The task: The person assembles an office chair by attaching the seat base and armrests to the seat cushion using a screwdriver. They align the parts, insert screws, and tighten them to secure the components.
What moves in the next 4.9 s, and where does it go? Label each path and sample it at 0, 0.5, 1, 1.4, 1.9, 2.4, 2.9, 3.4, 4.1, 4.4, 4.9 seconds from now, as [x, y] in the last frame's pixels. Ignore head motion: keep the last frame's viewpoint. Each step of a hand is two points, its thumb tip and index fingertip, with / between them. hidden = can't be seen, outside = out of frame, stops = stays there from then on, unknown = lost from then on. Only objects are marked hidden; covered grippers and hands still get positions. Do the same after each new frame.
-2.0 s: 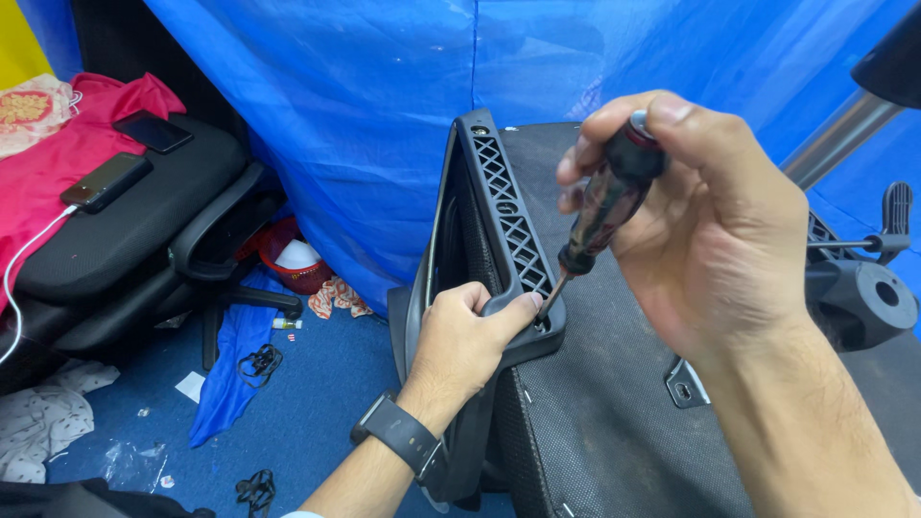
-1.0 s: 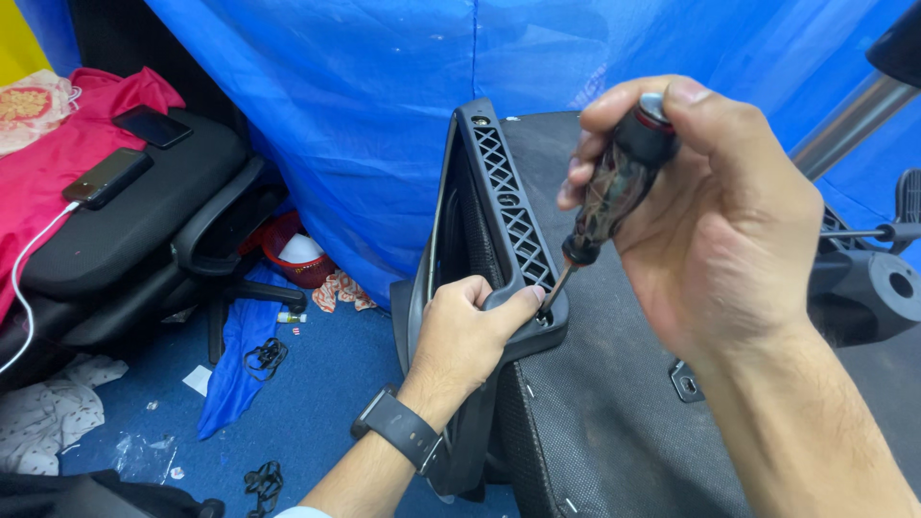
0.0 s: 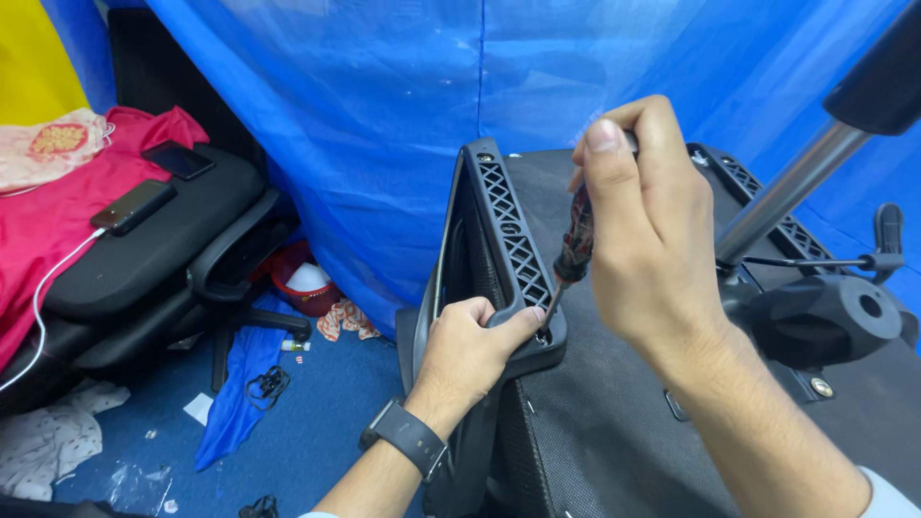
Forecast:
screwdriver with black and red handle: [577, 248] [608, 255] [618, 272] [612, 257] [615, 257] [613, 270] [599, 260] [574, 252] [591, 249] [612, 260] [603, 257]
black office chair with armrests: [676, 353] [679, 351] [681, 352] [686, 347] [681, 346] [667, 328] [658, 331] [642, 326] [625, 326] [628, 322] [628, 316]
left hand: [538, 312]/[496, 348] [535, 315]/[493, 352] [535, 312]/[493, 350] [539, 305]/[499, 343] [542, 297]/[546, 334] [539, 295]/[547, 327] [537, 296]/[544, 332] [533, 295]/[540, 333] [529, 298]/[535, 340] stops
right hand: [607, 138]/[598, 160] [628, 174]/[659, 201] [623, 219]/[666, 209] [613, 247]/[626, 198] [604, 232]/[631, 196] [611, 229]/[663, 229] [597, 234]/[618, 206] [585, 225]/[597, 192] [613, 198]/[640, 180] [622, 200]/[675, 224] [613, 205]/[646, 204]

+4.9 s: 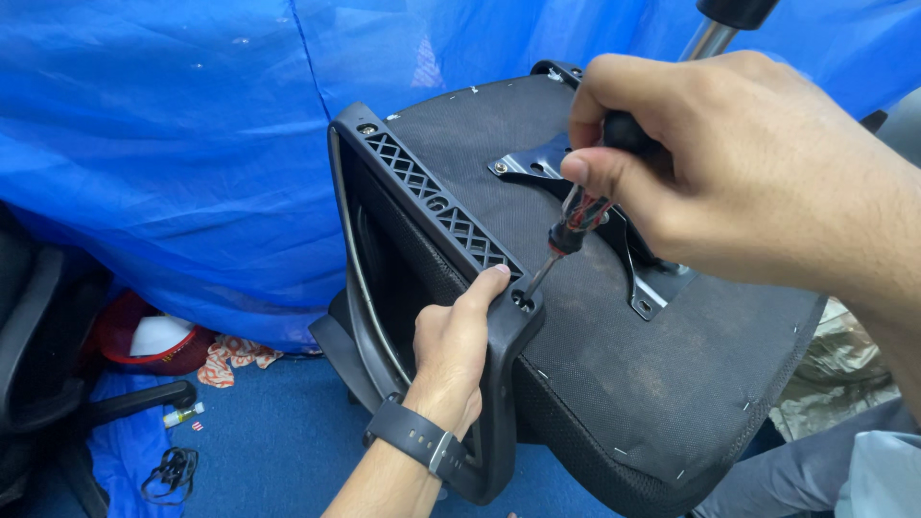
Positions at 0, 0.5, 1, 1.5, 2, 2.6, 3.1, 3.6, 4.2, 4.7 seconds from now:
screwdriver with black and red handle: [580, 213] [586, 212] [619, 258] [878, 302] [898, 292] [783, 329] [681, 364] [635, 404] [577, 393] [560, 428]
black office chair with armrests: [604, 256] [604, 259] [599, 247] [604, 258] [599, 258] [599, 258] [599, 258] [599, 258] [553, 293] [600, 320]
small metal screw: hidden hidden hidden hidden hidden [502, 302] [483, 285] hidden hidden hidden
left hand: [498, 272]/[513, 313] [495, 273]/[511, 314] [500, 265]/[516, 302] [482, 270]/[424, 310] [530, 249]/[522, 263] [519, 278]/[522, 293] [490, 282]/[498, 269] [459, 284]/[470, 286] [357, 271]/[371, 282] [334, 236]/[330, 262]
right hand: [579, 161]/[599, 149] [596, 155]/[606, 128] [609, 219]/[664, 222] outside outside [888, 284]/[847, 297] [769, 354]/[744, 359] [715, 393]/[697, 390] [622, 431]/[622, 422] [545, 479]/[542, 464]

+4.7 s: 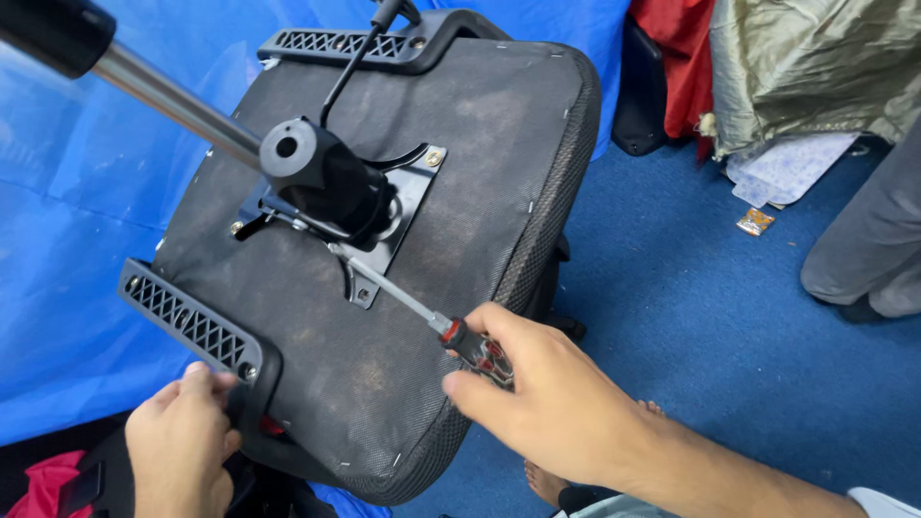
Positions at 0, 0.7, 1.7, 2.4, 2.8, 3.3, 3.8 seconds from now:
screwdriver with black and red handle: [449, 331] [519, 244] [491, 105] [496, 92] [501, 87] [483, 75] [420, 156]
black office chair with armrests: [360, 245] [368, 232] [303, 161] [305, 151] [295, 165] [323, 175] [330, 190]
left hand: [200, 370]/[227, 382] [203, 407]/[197, 415] [300, 348]/[303, 361] [327, 300]/[333, 331] [327, 289]/[322, 319] [318, 267]/[279, 277] [333, 268]/[305, 285]
right hand: [461, 387]/[468, 364] [516, 287]/[573, 198] [469, 165]/[496, 89] [480, 150]/[500, 82] [486, 138]/[504, 79] [499, 121]/[492, 61] [446, 181]/[434, 146]

